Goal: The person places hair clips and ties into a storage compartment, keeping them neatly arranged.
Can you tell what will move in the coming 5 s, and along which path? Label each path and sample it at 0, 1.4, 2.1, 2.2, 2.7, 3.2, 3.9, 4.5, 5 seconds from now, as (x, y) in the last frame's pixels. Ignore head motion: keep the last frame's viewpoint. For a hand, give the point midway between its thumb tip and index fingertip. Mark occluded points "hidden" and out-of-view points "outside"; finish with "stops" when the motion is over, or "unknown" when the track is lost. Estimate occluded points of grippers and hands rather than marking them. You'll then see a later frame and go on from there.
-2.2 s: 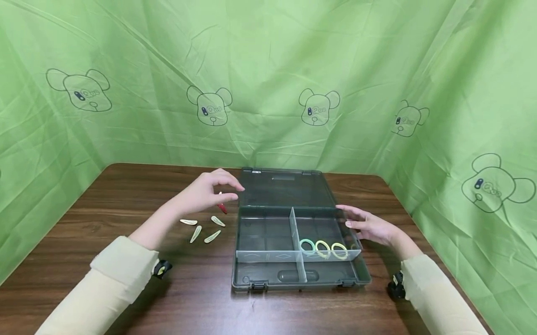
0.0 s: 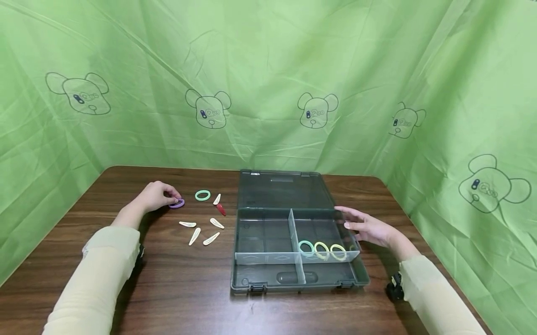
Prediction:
purple hair tie: (177, 203) (184, 199) (190, 192) (193, 191) (204, 184) (222, 180) (250, 180) (272, 186) (289, 193)
left hand: (175, 201) (180, 196) (187, 187) (189, 185) (202, 178) (219, 174) (249, 174) (271, 182) (290, 187)

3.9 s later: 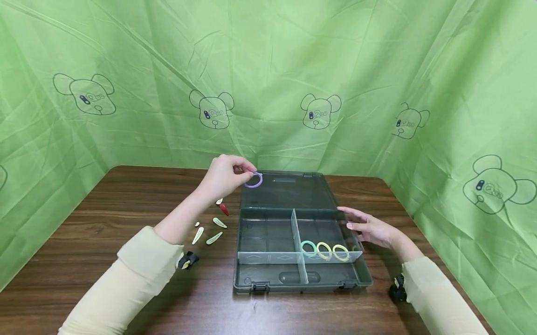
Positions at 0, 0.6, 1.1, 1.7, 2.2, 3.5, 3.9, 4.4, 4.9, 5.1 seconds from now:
purple hair tie: (253, 180) (274, 186) (292, 192) (311, 204) (313, 218) (306, 228) stops
left hand: (251, 174) (274, 181) (292, 187) (313, 200) (318, 215) (311, 230) (310, 231) (313, 227) (310, 228) (303, 227)

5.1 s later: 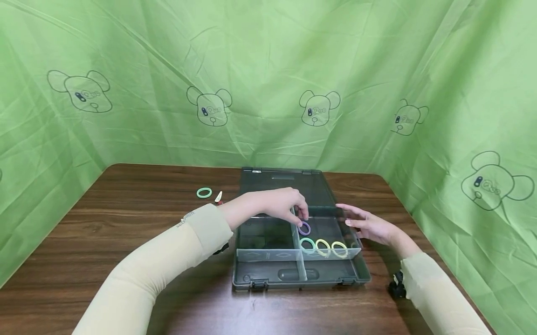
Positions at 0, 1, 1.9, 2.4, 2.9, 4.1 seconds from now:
left hand: (302, 225) (253, 208) (211, 185) (200, 188) (196, 192) (200, 187)

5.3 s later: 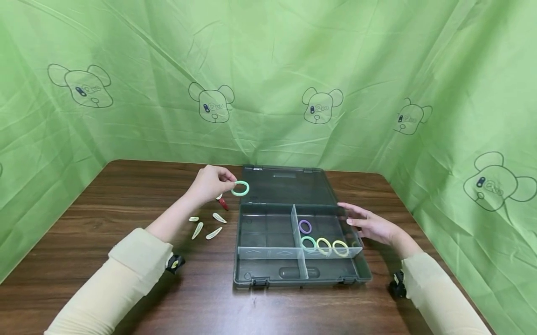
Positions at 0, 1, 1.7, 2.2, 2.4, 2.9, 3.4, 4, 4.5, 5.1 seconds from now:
mint green hair tie: (240, 188) (296, 196) (325, 211) (325, 220) (322, 224) (318, 229) stops
left hand: (232, 184) (291, 191) (323, 204) (328, 214) (326, 219) (324, 225) (324, 221) (321, 210) (302, 199) (266, 189)

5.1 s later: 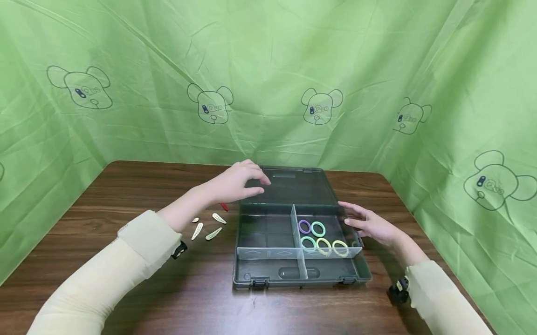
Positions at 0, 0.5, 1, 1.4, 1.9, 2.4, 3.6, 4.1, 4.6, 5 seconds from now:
cream snap hair clip: (195, 220) (195, 220) (195, 220) (195, 220) (195, 220) (191, 219) (194, 216) (200, 208) (210, 201) (220, 196)
left hand: (265, 189) (229, 190) (205, 204) (195, 210) (191, 219) (191, 222) (193, 218) (200, 210) (208, 201) (219, 197)

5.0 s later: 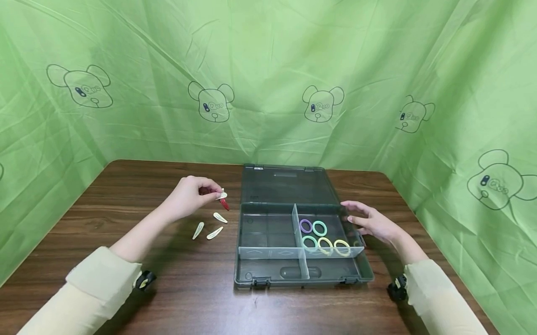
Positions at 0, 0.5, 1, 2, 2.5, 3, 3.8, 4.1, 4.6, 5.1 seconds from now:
cream snap hair clip: (220, 195) (240, 193) (258, 195) (280, 221) (282, 235) (283, 243) stops
left hand: (220, 196) (242, 195) (259, 195) (283, 223) (284, 238) (284, 245) (285, 247) (282, 240) (264, 227) (235, 215)

